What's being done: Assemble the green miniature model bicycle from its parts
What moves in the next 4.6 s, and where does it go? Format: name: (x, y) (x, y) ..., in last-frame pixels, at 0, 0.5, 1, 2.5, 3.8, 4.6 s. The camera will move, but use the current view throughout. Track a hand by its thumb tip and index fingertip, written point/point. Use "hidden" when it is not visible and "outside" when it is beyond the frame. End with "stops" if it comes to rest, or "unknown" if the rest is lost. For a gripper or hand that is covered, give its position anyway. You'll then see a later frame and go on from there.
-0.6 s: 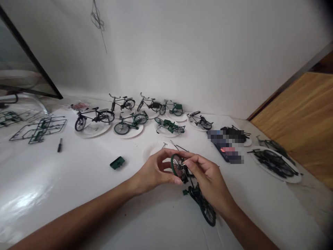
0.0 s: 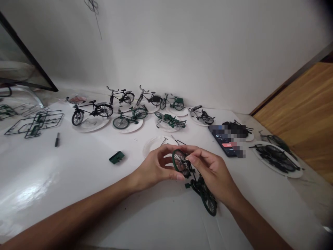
green miniature model bicycle: (195, 182) (194, 181) (195, 180) (194, 166) stops
left hand: (186, 179)/(181, 151) (187, 179)/(182, 151) (185, 177)/(182, 150) (181, 171)/(186, 154) (188, 188)/(189, 157) (186, 182)/(190, 157)
right hand: (188, 154)/(183, 157) (188, 153)/(186, 161) (187, 156)/(187, 162) (191, 168)/(190, 164) (193, 168)/(193, 164) (193, 166)/(192, 164)

